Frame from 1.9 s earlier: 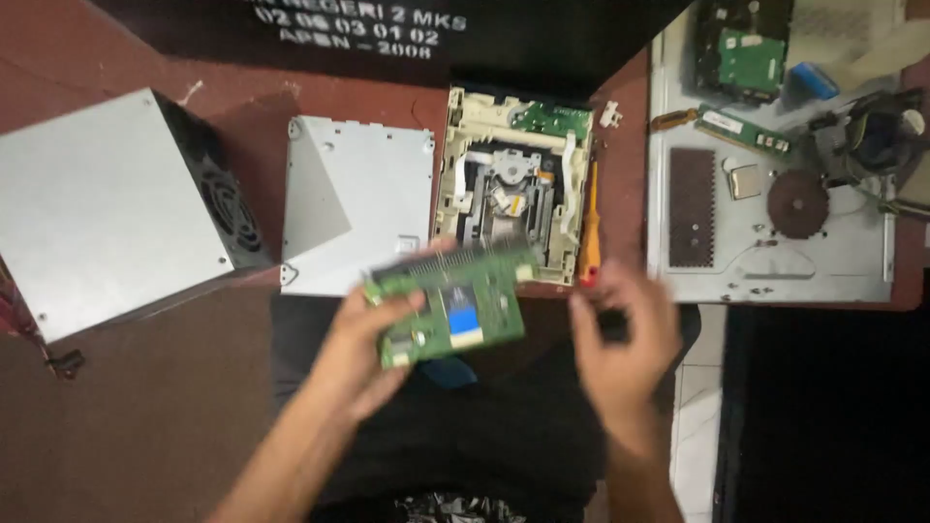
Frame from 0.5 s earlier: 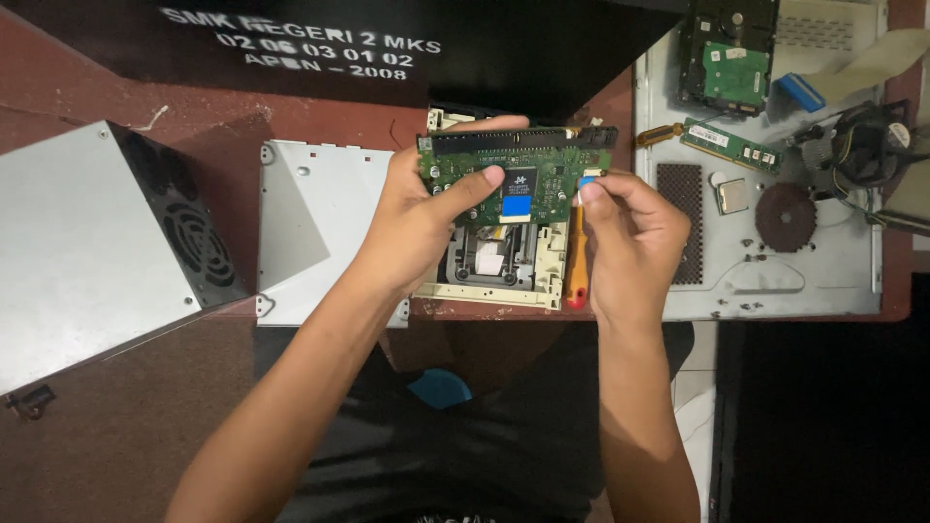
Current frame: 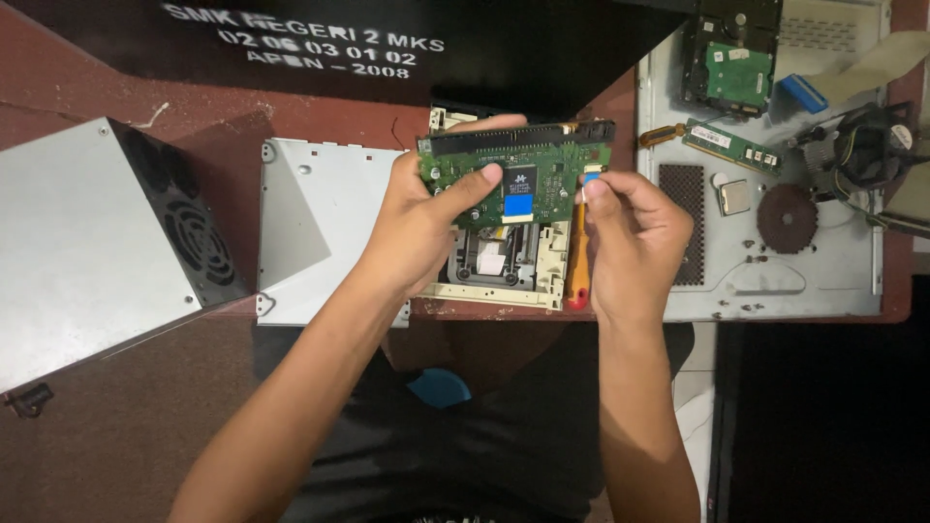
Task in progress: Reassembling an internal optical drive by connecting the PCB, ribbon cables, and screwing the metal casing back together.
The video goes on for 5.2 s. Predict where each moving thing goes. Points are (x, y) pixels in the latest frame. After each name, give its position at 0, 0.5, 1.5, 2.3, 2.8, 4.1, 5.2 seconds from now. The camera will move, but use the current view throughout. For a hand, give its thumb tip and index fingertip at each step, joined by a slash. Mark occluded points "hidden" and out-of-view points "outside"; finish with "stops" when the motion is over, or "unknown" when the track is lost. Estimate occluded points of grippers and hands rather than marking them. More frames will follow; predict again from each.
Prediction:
green circuit board: (516, 174) (514, 172) (502, 169) (502, 175) (507, 180) (482, 125) (511, 129)
long white ribbon cable with blue tip: (591, 179) (595, 173) (587, 165) (581, 165) (581, 171) (545, 230) (545, 230)
left hand: (505, 167)/(515, 117) (501, 165)/(516, 118) (489, 160)/(503, 111) (489, 168)/(504, 119) (492, 182)/(514, 136) (445, 123)/(478, 67) (482, 130)/(495, 88)
right hand: (586, 181)/(584, 182) (593, 176)/(592, 172) (585, 170)/(586, 161) (579, 170)/(579, 169) (581, 180)/(574, 188) (475, 229)/(445, 220) (483, 203)/(532, 222)

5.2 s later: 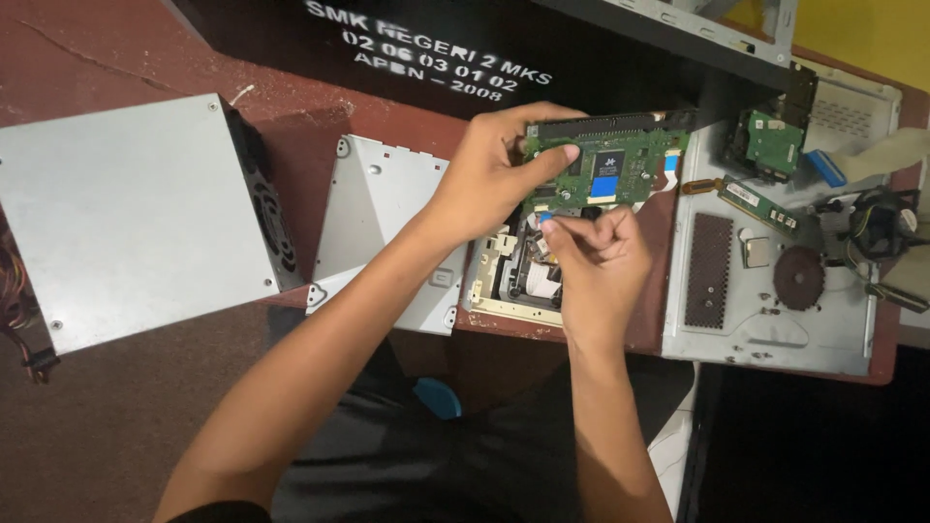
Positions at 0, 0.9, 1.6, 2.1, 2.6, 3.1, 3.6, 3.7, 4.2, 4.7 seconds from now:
green circuit board: (606, 160) (607, 165) (601, 170) (572, 275) (567, 282) (561, 281) (551, 284) stops
short white ribbon cable with blue tip: (543, 219) (542, 222) (542, 224) (514, 206) stops
left hand: (578, 157)/(599, 121) (579, 159)/(598, 125) (573, 172)/(585, 135) (542, 291)/(572, 289) (527, 312)/(561, 311) (548, 325)/(569, 262) (532, 329)/(549, 281) (532, 326)/(548, 281) (517, 350)/(543, 295) (395, 337)/(395, 335)
right hand: (548, 221)/(596, 246) (546, 220)/(596, 247) (546, 223)/(579, 252) (557, 287)/(566, 283) (619, 308)/(600, 283) (604, 339)/(628, 289) (591, 330)/(600, 298) (590, 329)/(599, 299) (650, 325)/(664, 297) (686, 341)/(688, 327)

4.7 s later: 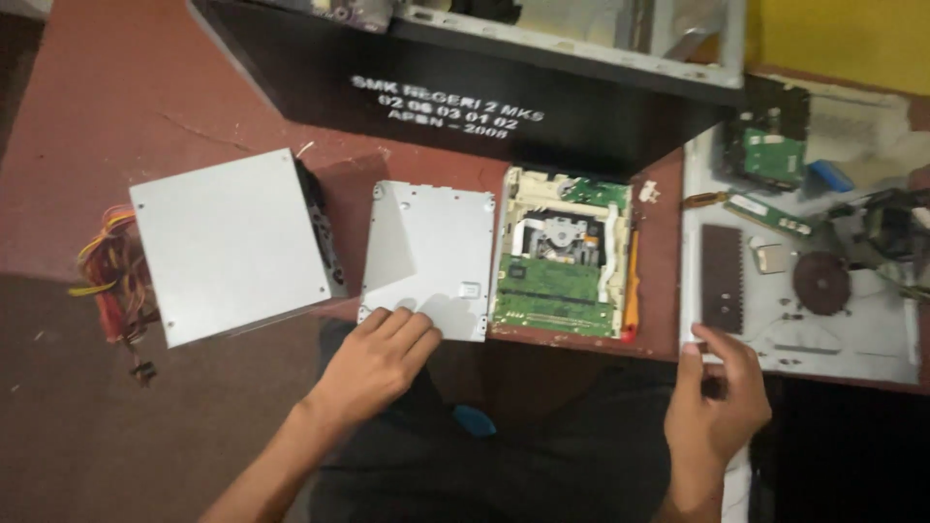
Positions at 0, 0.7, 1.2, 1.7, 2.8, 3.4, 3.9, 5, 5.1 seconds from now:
flat metal drive cover: (427, 261) (547, 274) (571, 260) (575, 258) (575, 253) (570, 247) (573, 248) (569, 258) (553, 263)
left hand: (427, 343)/(427, 343) (515, 355)/(503, 332) (540, 325)/(554, 334) (541, 320)/(560, 342) (549, 333)/(516, 206) (540, 322)/(527, 237) (557, 330)/(546, 246) (539, 345)/(544, 256) (531, 347)/(535, 262)
right hand: (696, 342)/(697, 328) (607, 340)/(607, 300) (637, 293)/(639, 270) (638, 291)/(646, 251) (627, 296)/(632, 248) (570, 333)/(629, 244) (563, 341)/(627, 244) (568, 354)/(618, 267) (623, 324)/(662, 284)

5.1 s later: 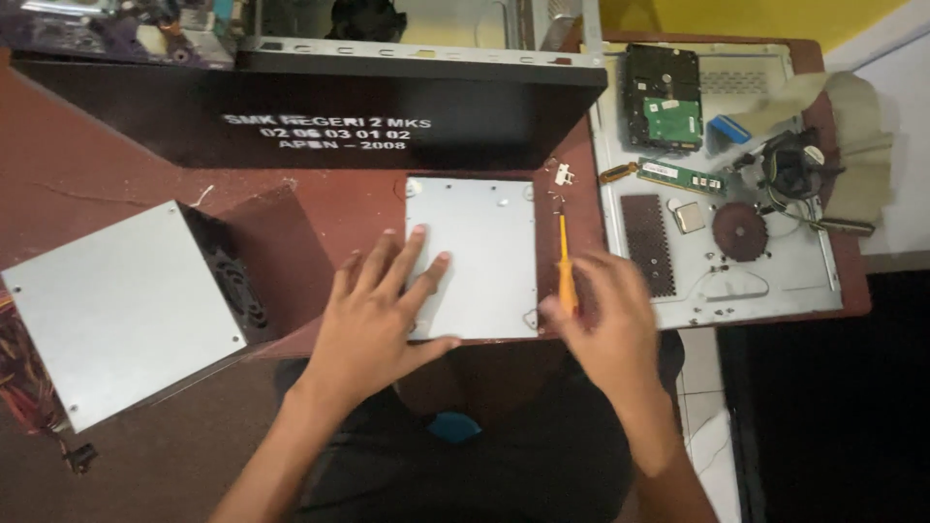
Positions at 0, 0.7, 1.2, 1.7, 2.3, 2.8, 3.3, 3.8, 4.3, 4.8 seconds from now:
yellow screwdriver with red cap: (565, 269) (591, 281) (617, 306) (749, 439) (708, 506) outside (659, 471) (677, 359) (662, 358) (637, 349)
small metal screw: hidden hidden (597, 229) (579, 295) (550, 404) (565, 415) (550, 374) (537, 338) (539, 331) (539, 330)
left hand: (456, 346)/(445, 262) (555, 222)/(556, 219) (596, 233)/(606, 233) (557, 338)/(562, 346) (552, 406)/(555, 396) (562, 413)/(570, 406) (563, 361)/(572, 350) (513, 302)/(503, 326) (539, 323)/(539, 325) (540, 334)/(543, 327)
right hand: (542, 305)/(572, 260) (575, 311)/(580, 319) (610, 348)/(615, 340) (869, 518)/(818, 437) outside/(795, 472) outside/(797, 491) (667, 401)/(664, 361) (753, 359)/(725, 341) (753, 374)/(720, 345) (709, 360)/(693, 331)

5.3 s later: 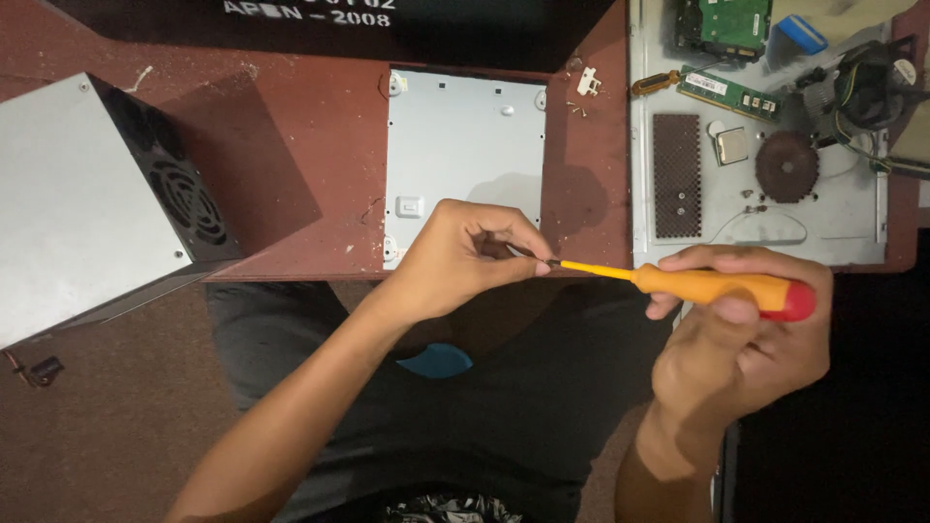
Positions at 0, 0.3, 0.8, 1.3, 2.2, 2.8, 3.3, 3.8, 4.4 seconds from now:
yellow screwdriver with red cap: (686, 285) (662, 270) (603, 260) (602, 261) (580, 253) (575, 235) (584, 247) (576, 265) (738, 332)
left hand: (549, 271)/(550, 263) (542, 268)/(564, 244) (528, 265)/(561, 245) (517, 284)/(567, 246) (559, 274)/(549, 271) (561, 264)/(556, 271) (551, 267)/(542, 268) (549, 276)/(532, 280) (562, 260)/(566, 260)
right hand: (739, 303)/(726, 267) (686, 272)/(681, 247) (602, 261)/(603, 239) (596, 264)/(604, 239) (503, 284)/(618, 256) (570, 301)/(576, 196) (532, 243)/(669, 282) (611, 285)/(588, 260) (792, 317)/(802, 393)

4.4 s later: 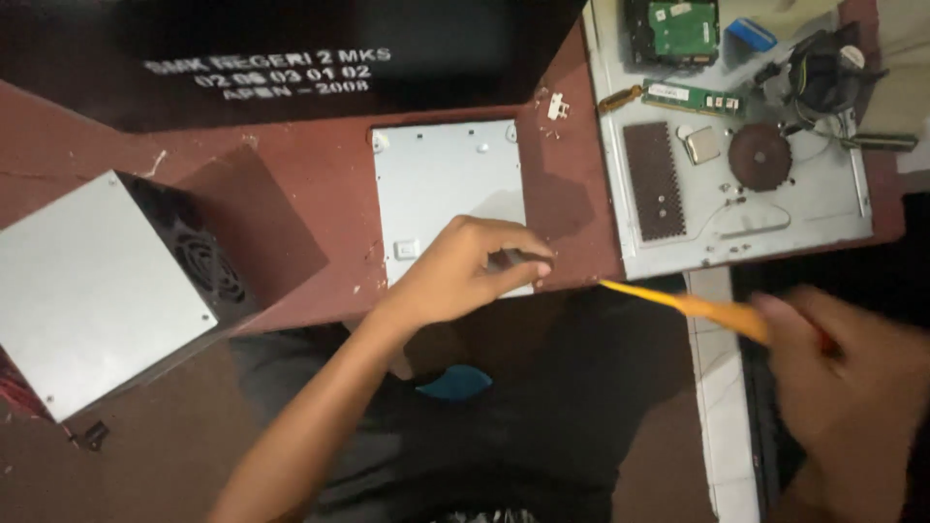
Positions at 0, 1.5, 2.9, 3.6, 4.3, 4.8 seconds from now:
yellow screwdriver with red cap: (719, 312) (680, 276) (419, 293) (329, 308) (345, 282) (372, 281)
left hand: (546, 267)/(551, 267) (376, 299)/(378, 294) (364, 305)/(374, 298) (366, 319)/(371, 320) (382, 301)/(389, 284) (379, 306)/(384, 306)
right hand: (764, 293)/(785, 362) (755, 280)/(735, 308) (421, 305)/(447, 267) (341, 317)/(330, 297) (302, 314)/(365, 271) (350, 313)/(405, 261)

